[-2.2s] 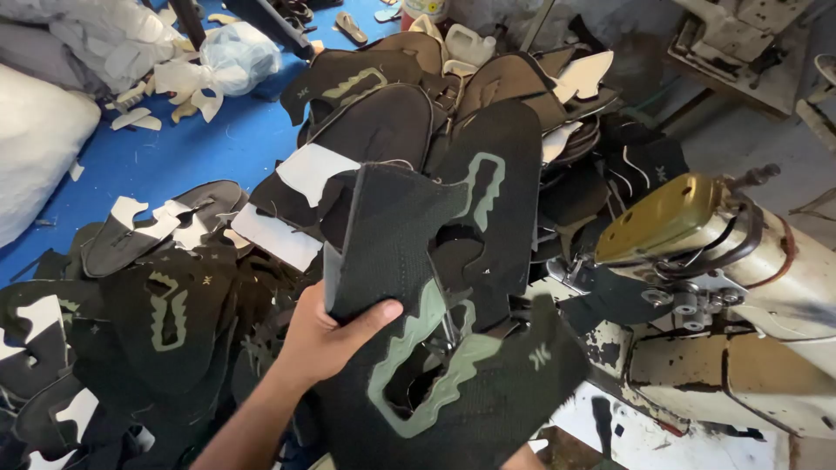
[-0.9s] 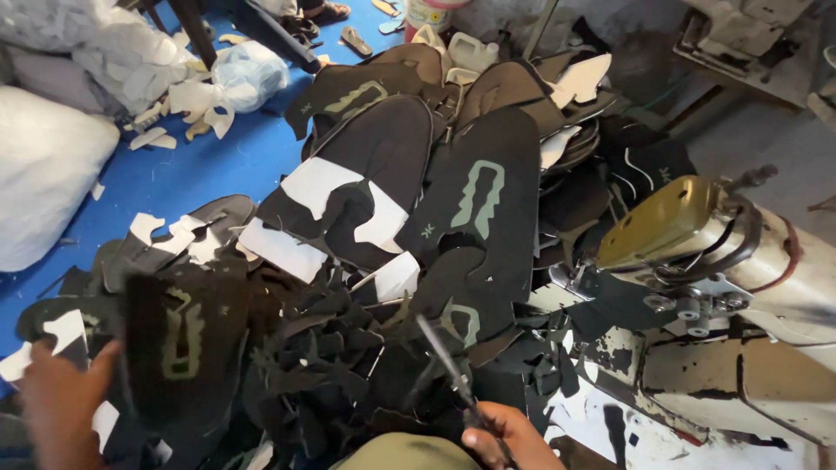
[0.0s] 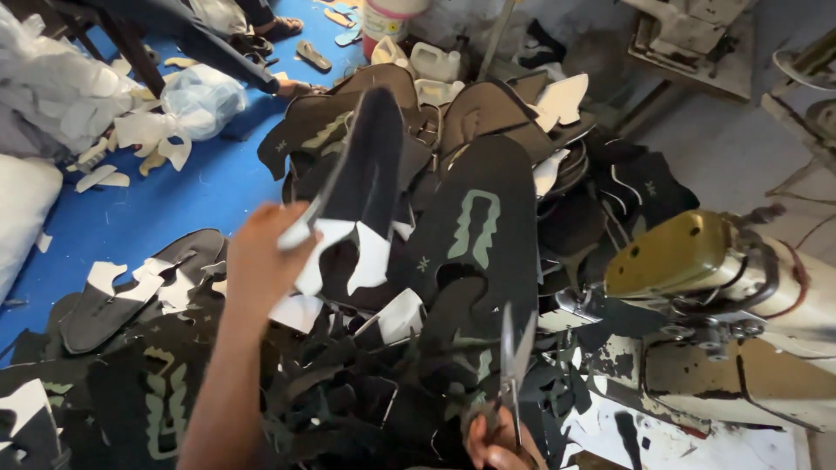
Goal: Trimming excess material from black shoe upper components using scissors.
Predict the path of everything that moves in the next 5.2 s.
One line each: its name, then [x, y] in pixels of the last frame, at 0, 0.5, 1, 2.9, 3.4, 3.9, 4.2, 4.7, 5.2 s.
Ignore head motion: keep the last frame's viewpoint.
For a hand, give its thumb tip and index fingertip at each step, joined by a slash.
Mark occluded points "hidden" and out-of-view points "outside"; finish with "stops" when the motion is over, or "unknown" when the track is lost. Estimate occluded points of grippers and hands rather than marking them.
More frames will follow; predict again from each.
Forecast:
metal scissors: [509, 385] [553, 343] [507, 356] hidden [485, 380] [485, 393] [484, 398] [486, 410] [478, 400]
black shoe upper with green trim: [355, 196] [451, 329] [336, 293] [457, 298] [478, 324] [487, 330] [499, 341] [484, 352] [478, 347]
left hand: [323, 239]/[314, 207] [399, 358]/[379, 323] [322, 362]/[328, 337] [435, 356]/[427, 322] [445, 372]/[429, 340] [416, 358]/[408, 320] [413, 350]/[411, 330] [421, 362]/[419, 334] [417, 356]/[417, 327]
right hand: [504, 441]/[480, 427] [498, 394]/[491, 359] [526, 375]/[502, 390] unknown

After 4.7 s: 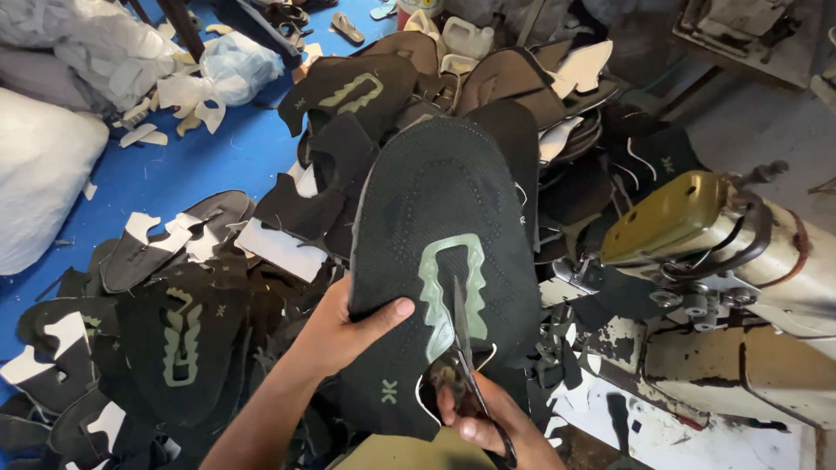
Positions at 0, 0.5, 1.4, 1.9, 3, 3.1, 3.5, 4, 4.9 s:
metal scissors: [466, 362] [463, 355] [465, 365] [477, 362] [467, 362] [465, 364] [467, 351] [465, 350] [473, 338]
black shoe upper with green trim: [444, 274] [441, 268] [459, 305] [462, 290] [451, 308] [450, 313] [445, 300] [449, 304] [451, 310]
left hand: [405, 306]/[408, 282] [401, 300]/[407, 275] [416, 318]/[420, 274] [424, 308]/[423, 275] [421, 312]/[423, 264] [423, 318]/[426, 271] [419, 312]/[418, 275] [413, 314]/[409, 267] [418, 315]/[418, 272]
right hand: [465, 419]/[447, 404] [446, 403]/[451, 405] [452, 414]/[455, 402] [456, 396]/[455, 396] [455, 410]/[459, 411] [456, 413]/[457, 403] [454, 400]/[439, 377] [454, 404]/[438, 359] [473, 393]/[455, 343]

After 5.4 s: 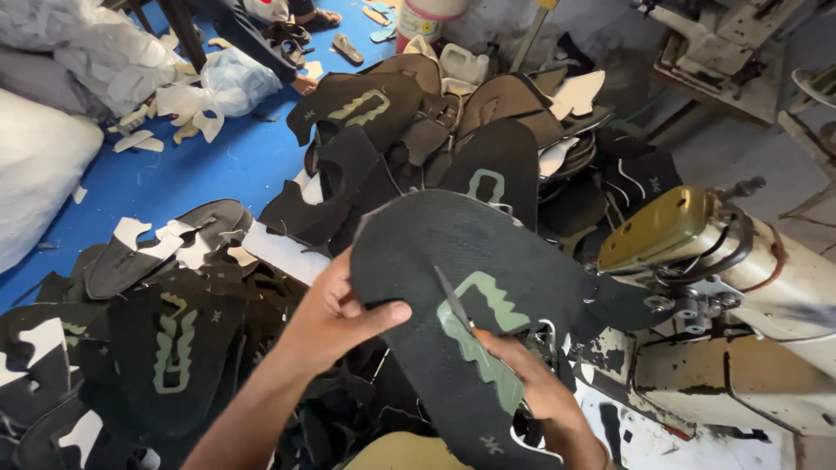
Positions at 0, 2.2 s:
metal scissors: [468, 324] [438, 325]
black shoe upper with green trim: [473, 311] [500, 295]
left hand: [403, 316]/[398, 250] [413, 316]/[415, 279]
right hand: [480, 378]/[460, 333] [483, 467]/[472, 440]

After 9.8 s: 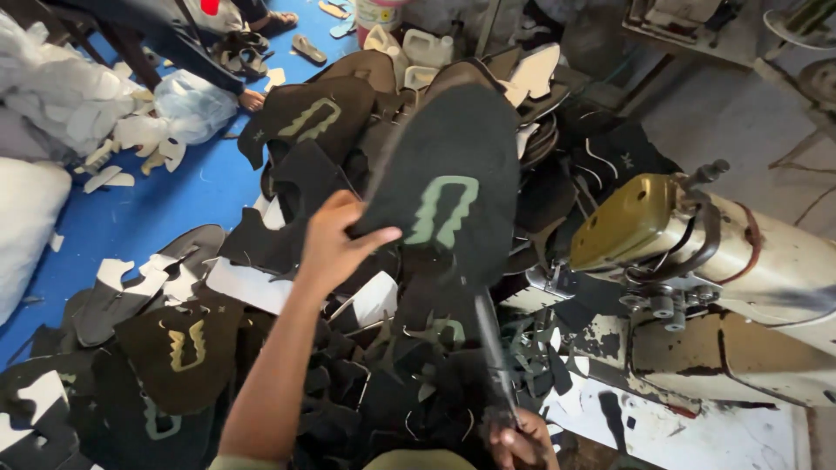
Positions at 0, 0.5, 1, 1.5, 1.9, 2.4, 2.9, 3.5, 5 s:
metal scissors: [498, 379] [459, 373] [431, 345] [438, 335] [447, 351] [450, 356] [443, 366] [436, 382] [432, 381]
black shoe upper with green trim: [444, 202] [336, 267] [340, 276] [336, 278] [367, 289] [364, 288] [364, 292] [368, 303] [364, 333]
left hand: [393, 236]/[376, 213] [309, 302]/[327, 284] [382, 354]/[376, 322] [365, 337]/[364, 308] [383, 349]/[378, 319] [386, 345]/[386, 324] [368, 339]/[366, 313] [364, 343]/[361, 308] [354, 351]/[354, 307]
right hand: [504, 423]/[494, 430] [462, 424]/[461, 422] [398, 452]/[393, 386] outside/[388, 452] [426, 389]/[412, 358] outside/[402, 438] outside/[420, 415] [434, 450]/[414, 421] [424, 441]/[430, 434]

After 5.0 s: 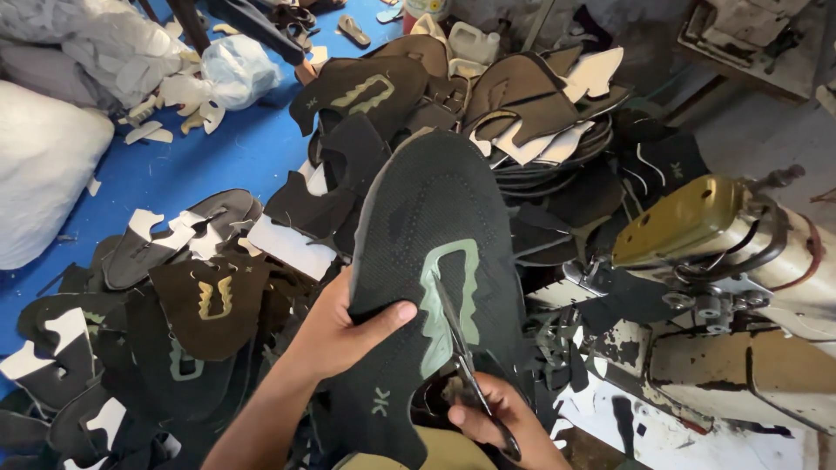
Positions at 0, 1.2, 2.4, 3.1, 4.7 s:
metal scissors: [464, 359] [473, 358] [478, 353] [477, 319] [475, 307]
black shoe upper with green trim: [444, 287] [466, 312] [469, 308] [471, 307] [486, 301]
left hand: [407, 313]/[409, 273] [428, 318]/[430, 279] [438, 318]/[438, 279] [432, 322]/[427, 277] [436, 325]/[438, 287]
right hand: [451, 414]/[456, 409] [466, 408]/[451, 385] [468, 397]/[448, 353] [465, 394]/[439, 353] [484, 352]/[465, 321]

